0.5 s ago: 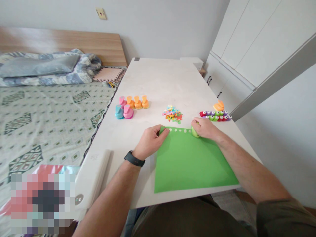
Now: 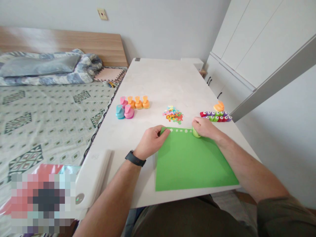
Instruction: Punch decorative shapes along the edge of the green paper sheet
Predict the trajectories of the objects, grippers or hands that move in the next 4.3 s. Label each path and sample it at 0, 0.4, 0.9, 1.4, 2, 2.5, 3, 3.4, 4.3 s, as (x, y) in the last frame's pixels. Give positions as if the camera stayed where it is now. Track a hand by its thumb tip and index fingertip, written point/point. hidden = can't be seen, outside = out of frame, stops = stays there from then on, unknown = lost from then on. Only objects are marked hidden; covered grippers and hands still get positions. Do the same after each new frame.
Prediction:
green paper sheet: (193, 157) (193, 156) (194, 159) (198, 168) (199, 169) (195, 173) (190, 173) (190, 173) (198, 173)
light green craft punch: (196, 132) (197, 128) (202, 120) (201, 129) (196, 123) (158, 115) (138, 116) (138, 112) (137, 111)
left hand: (170, 131)/(166, 138) (170, 131)/(165, 138) (170, 132)/(164, 140) (176, 142)/(170, 148) (175, 142)/(169, 149) (174, 142)/(169, 148) (172, 143)/(171, 146) (172, 143)/(168, 148) (173, 141)/(168, 147)
right hand: (194, 123)/(194, 127) (195, 120)/(194, 124) (205, 112)/(200, 116) (197, 119)/(195, 126) (195, 113)/(192, 120) (152, 113)/(156, 111) (128, 112)/(138, 113) (133, 118)/(139, 112) (180, 98)/(184, 93)

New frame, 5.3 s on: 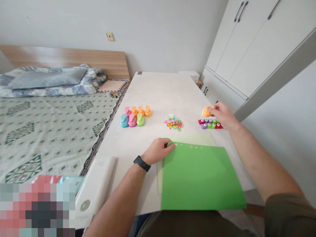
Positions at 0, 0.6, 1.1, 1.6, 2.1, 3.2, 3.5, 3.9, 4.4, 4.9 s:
green paper sheet: (199, 176) (194, 164) (194, 164) (194, 164) (193, 165) (193, 163) stops
orange craft punch: (207, 112) (200, 129) (198, 130) (198, 129) (199, 130) (198, 129) (199, 129) (198, 129) (199, 129) (199, 132)
left hand: (175, 145)/(170, 151) (170, 138)/(166, 145) (171, 139)/(167, 145) (171, 139)/(168, 143) (173, 139)/(170, 142) (173, 138)/(171, 140) stops
right hand: (207, 110)/(210, 111) (200, 125)/(202, 123) (198, 131)/(199, 124) (197, 133)/(198, 125) (198, 132)/(198, 124) (199, 132)/(198, 124) (199, 132)/(198, 124) (199, 131)/(198, 124) (201, 129)/(199, 123) (199, 132)/(197, 127)

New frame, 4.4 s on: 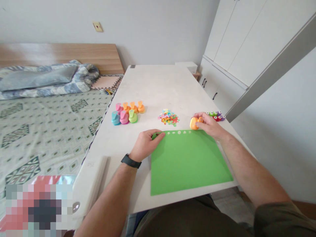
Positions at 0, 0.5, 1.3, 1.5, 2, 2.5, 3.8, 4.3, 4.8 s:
orange craft punch: (195, 123) (194, 126) (195, 132) stops
right hand: (196, 124)/(194, 117) (194, 127)/(192, 121) (191, 124)/(190, 127) (191, 123)/(190, 127) (193, 123)/(190, 125) stops

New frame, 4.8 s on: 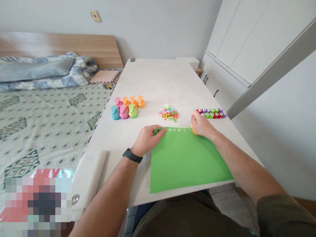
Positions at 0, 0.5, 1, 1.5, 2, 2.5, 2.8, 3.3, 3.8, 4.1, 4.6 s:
green paper sheet: (188, 157) (188, 157) (188, 158) (189, 170) (190, 170) (189, 170) (189, 170) (189, 170) (190, 173) stops
orange craft punch: (194, 130) (196, 123) (201, 120) (201, 123) (191, 122) (194, 126) (196, 128) (196, 122) (197, 119) stops
left hand: (166, 130)/(166, 133) (166, 130)/(165, 133) (167, 131)/(165, 135) (171, 140)/(170, 142) (170, 139)/(169, 142) (170, 138)/(169, 142) (169, 138)/(168, 142) (170, 139)/(169, 142) (169, 147)/(173, 147) (170, 155)/(174, 157) (170, 154)/(173, 155)
right hand: (192, 117)/(191, 120) (197, 112)/(197, 115) (202, 108)/(202, 112) (200, 110)/(200, 116) (191, 116)/(192, 116) (190, 130)/(189, 122) (197, 134)/(193, 126) (194, 126)/(192, 121) (194, 123)/(192, 117) (194, 121)/(192, 116) (199, 112)/(194, 116)

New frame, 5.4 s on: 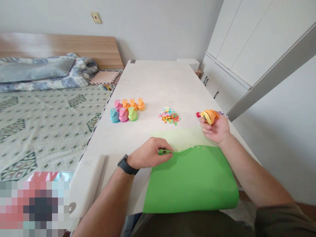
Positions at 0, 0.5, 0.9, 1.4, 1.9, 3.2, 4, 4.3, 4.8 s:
green paper sheet: (191, 180) (191, 180) (190, 180) (190, 180) (189, 174) (185, 165) stops
orange craft punch: (209, 117) (198, 118) (189, 116) (185, 114) (193, 111) (140, 115) (141, 112) (141, 115) (139, 113)
left hand: (171, 156)/(174, 155) (171, 155)/(174, 156) (171, 156)/(174, 156) (170, 155)/(174, 155) (168, 145)/(169, 145) (163, 140)/(165, 141) stops
right hand: (211, 112)/(205, 115) (202, 112)/(196, 116) (192, 110)/(188, 117) (187, 107)/(185, 115) (195, 105)/(192, 113) (140, 122)/(138, 112) (143, 117)/(140, 112) (145, 114)/(139, 111) (139, 117)/(141, 106)

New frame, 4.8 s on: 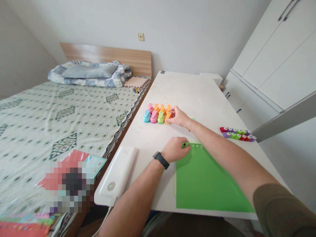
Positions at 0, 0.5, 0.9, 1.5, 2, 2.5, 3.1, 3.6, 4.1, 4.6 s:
right hand: (167, 121)/(170, 111) (167, 121)/(169, 112) (168, 119)/(172, 110) (170, 116)/(170, 108) (171, 117)/(170, 108) (167, 122)/(169, 110) (176, 121)/(178, 110) (223, 123)/(223, 120) (224, 129)/(225, 130) (223, 129)/(222, 128)

